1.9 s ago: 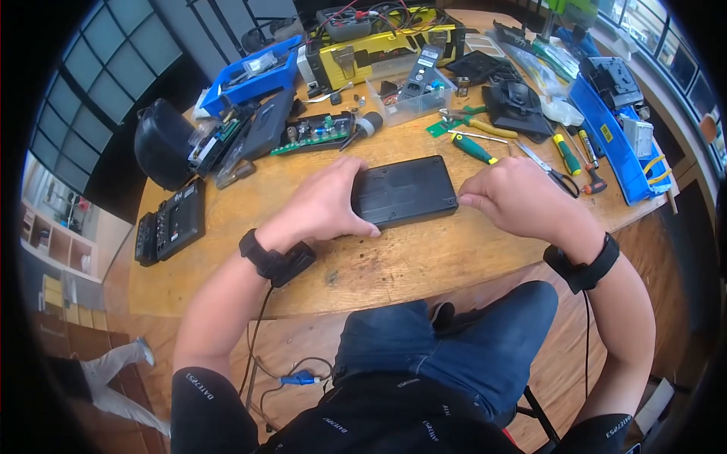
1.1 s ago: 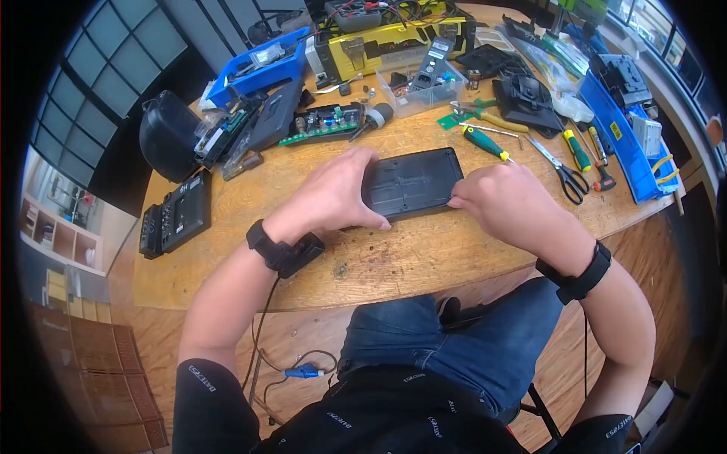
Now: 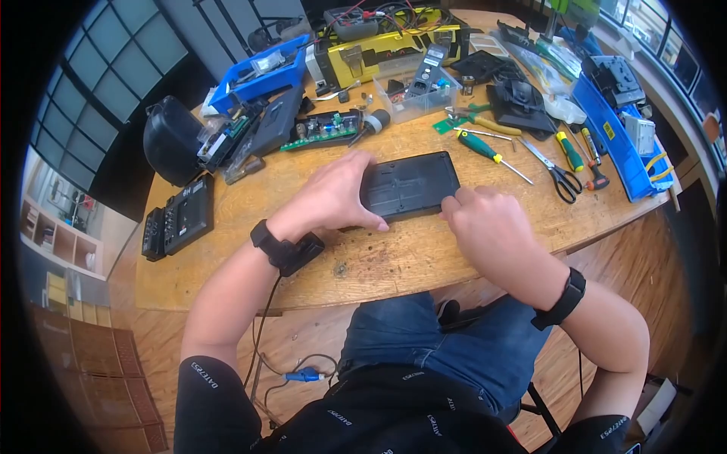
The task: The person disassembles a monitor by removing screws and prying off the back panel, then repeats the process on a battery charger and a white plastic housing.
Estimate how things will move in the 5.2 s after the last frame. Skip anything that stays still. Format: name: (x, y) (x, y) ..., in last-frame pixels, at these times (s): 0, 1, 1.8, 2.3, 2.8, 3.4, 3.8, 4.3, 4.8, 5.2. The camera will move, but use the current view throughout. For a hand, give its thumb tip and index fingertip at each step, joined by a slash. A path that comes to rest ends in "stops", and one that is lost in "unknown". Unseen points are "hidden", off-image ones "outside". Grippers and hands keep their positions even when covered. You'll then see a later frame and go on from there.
black housing with green circuit board: (404, 213) (404, 213) (400, 213) (402, 213) (401, 213) (401, 214) (400, 214) (401, 214) (399, 200) (399, 200)
dark metal tweezers: hidden hidden hidden hidden hidden hidden hidden (426, 215) (423, 204) (462, 182)
right hand: (457, 222)/(459, 219) (436, 203)/(445, 202) (441, 203)/(450, 208) (432, 211)/(452, 206) (431, 210)/(451, 200) (435, 213)/(452, 214) (448, 223)/(450, 224) (438, 225)/(450, 227) (454, 226)/(456, 220) (468, 191)/(480, 191)

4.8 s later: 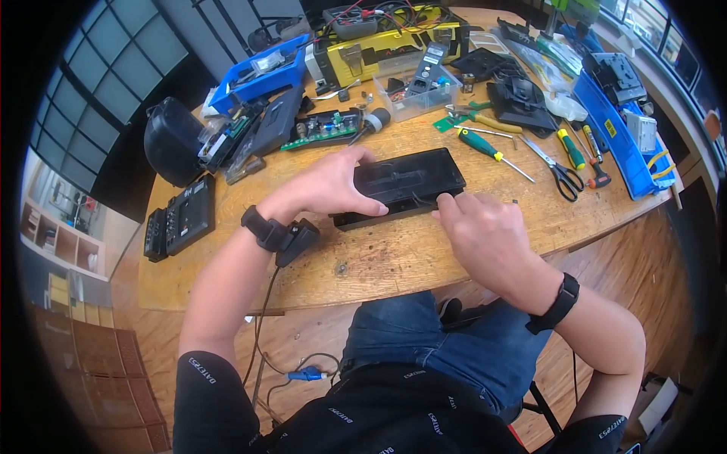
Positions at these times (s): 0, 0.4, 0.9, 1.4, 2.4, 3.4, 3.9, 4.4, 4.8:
black plastic back cover: (402, 178) (400, 172) (402, 172) (400, 173) (351, 163) (307, 181) (291, 185) (276, 189) (276, 189)
black housing with green circuit board: (399, 209) (399, 209) (399, 209) (399, 209) (399, 209) (399, 209) (394, 189) (398, 192) (400, 192)
green and yellow screwdriver: (492, 152) (492, 152) (492, 152) (475, 140) (472, 144) (456, 137) (360, 107) (285, 138) (353, 121)
dark metal tweezers: (423, 203) (462, 180) hidden hidden hidden hidden hidden (423, 79) (432, 107)
left hand: (380, 212)/(370, 162) (376, 204)/(367, 161) (379, 200)/(380, 158) (376, 200)/(376, 158) (296, 197)/(317, 160) (317, 196)/(307, 172) (352, 182)/(349, 168) (359, 183)/(359, 169) (377, 152)/(389, 156)
right hand: (455, 224)/(456, 219) (469, 190)/(480, 190) (484, 136)/(497, 130) (469, 149)/(469, 132) (472, 146)/(469, 132) (471, 143)/(473, 126) (459, 80)/(458, 54) (414, 105)/(416, 85) (405, 115)/(414, 106)

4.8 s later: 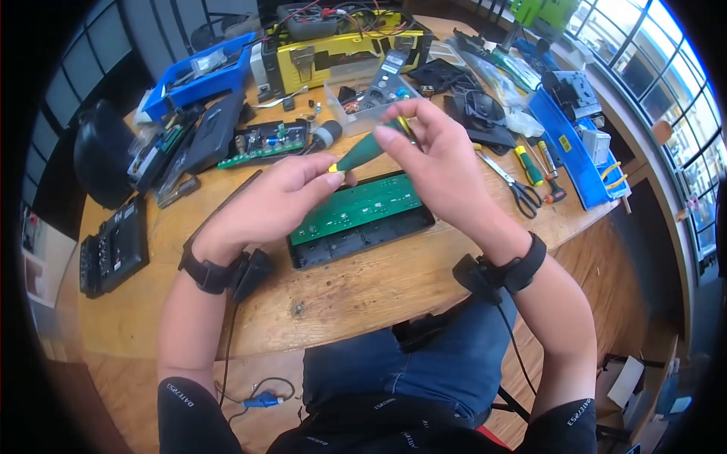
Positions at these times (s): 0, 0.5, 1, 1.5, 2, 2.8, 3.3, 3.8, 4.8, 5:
green and yellow screwdriver: (352, 159) (348, 169) (354, 171) (375, 182) (377, 184) (356, 186) (365, 183) (367, 184) (371, 182) (374, 182)
dark metal tweezers: (407, 127) (460, 149) hidden hidden hidden hidden hidden hidden hidden hidden
left hand: (339, 178)/(350, 181) (331, 181)/(328, 179) (344, 188)/(341, 179) (321, 226)/(322, 184) (319, 233)/(321, 188) stops
right hand: (377, 136)/(384, 125) (479, 162)/(474, 148) (379, 166)/(375, 156) (384, 158)/(398, 143) (387, 161)/(399, 146) (344, 171)/(360, 152) (359, 161)/(374, 142) (369, 161)/(372, 147) (372, 158)/(379, 144) (376, 159)/(385, 143)

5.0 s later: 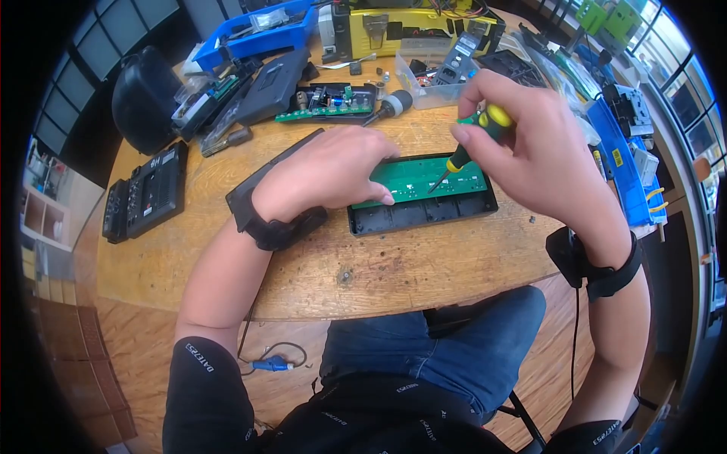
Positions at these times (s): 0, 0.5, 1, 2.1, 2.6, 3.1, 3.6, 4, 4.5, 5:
green and yellow screwdriver: (463, 154) (499, 142) (527, 155) (516, 151) stops
left hand: (384, 201)/(389, 156) (383, 201)/(390, 156) (382, 202)/(388, 156) (392, 190)/(382, 179) (383, 197)/(371, 186) (352, 164)/(346, 157) (276, 161)/(264, 151) (285, 156)/(269, 149) (354, 192)/(353, 150) (358, 205)/(361, 159)
right hand: (467, 132)/(477, 118) (514, 117)/(522, 111) (543, 133)/(551, 130) (534, 126)/(542, 125) (538, 136)/(544, 131) (520, 127)/(538, 127) (522, 128)/(529, 121) (527, 132)/(535, 120) (521, 138)/(535, 125) (525, 133)/(531, 121)

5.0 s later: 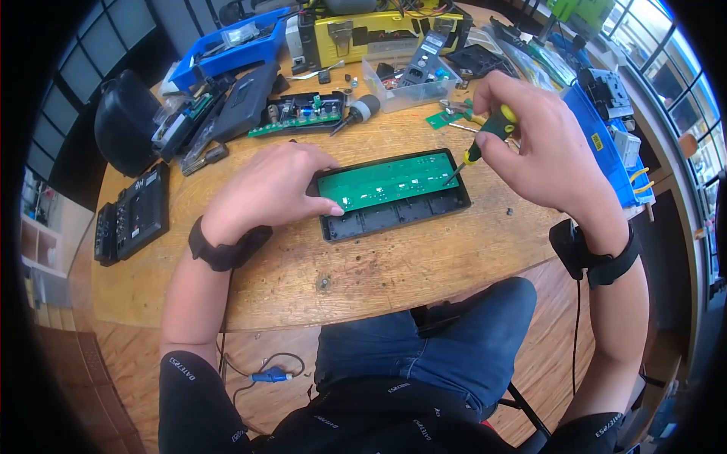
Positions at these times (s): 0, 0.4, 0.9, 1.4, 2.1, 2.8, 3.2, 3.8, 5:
green and yellow screwdriver: (477, 148) (478, 153) (478, 155) (477, 154) (508, 170) (502, 171) (500, 174) (505, 159) (509, 170)
right hand: (485, 126)/(492, 113) (488, 129)/(498, 120) (488, 127)/(498, 123) (482, 122)/(493, 122) (513, 140)/(521, 142) (513, 139)/(517, 142) (510, 138)/(513, 137) (508, 132)/(515, 132) (521, 181)/(535, 173)

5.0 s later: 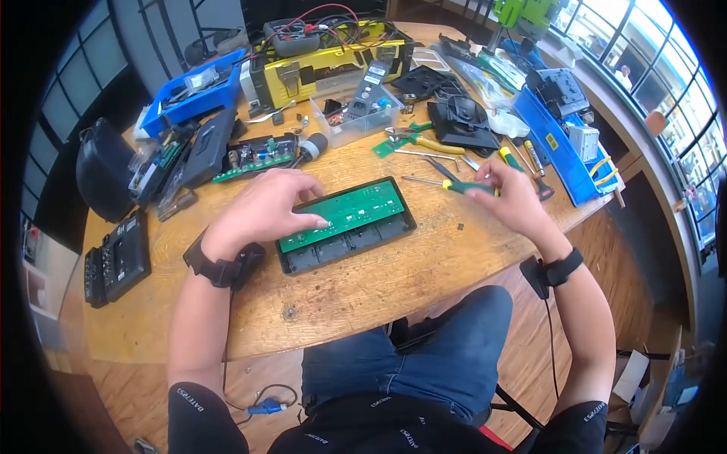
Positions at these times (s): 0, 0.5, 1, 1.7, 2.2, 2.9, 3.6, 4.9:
black plastic back cover: (195, 252) (195, 252) (195, 252) (231, 237) (225, 239) (346, 219) (352, 220) (157, 274)
black housing with green circuit board: (345, 225) (343, 225) (343, 231) (343, 231) (343, 231) (343, 231) (354, 243) (170, 282)
left hand: (319, 221)/(315, 194) (321, 244)/(319, 197) (252, 214)/(240, 176) (226, 274)/(202, 227) (214, 278)/(192, 231) (313, 258)/(297, 195) (328, 257)/(319, 189) (171, 293)/(137, 279)
right hand: (468, 196)/(483, 186) (464, 206)/(475, 194) (464, 203)/(472, 189) (422, 262)/(445, 243) (420, 262)/(438, 237) stops

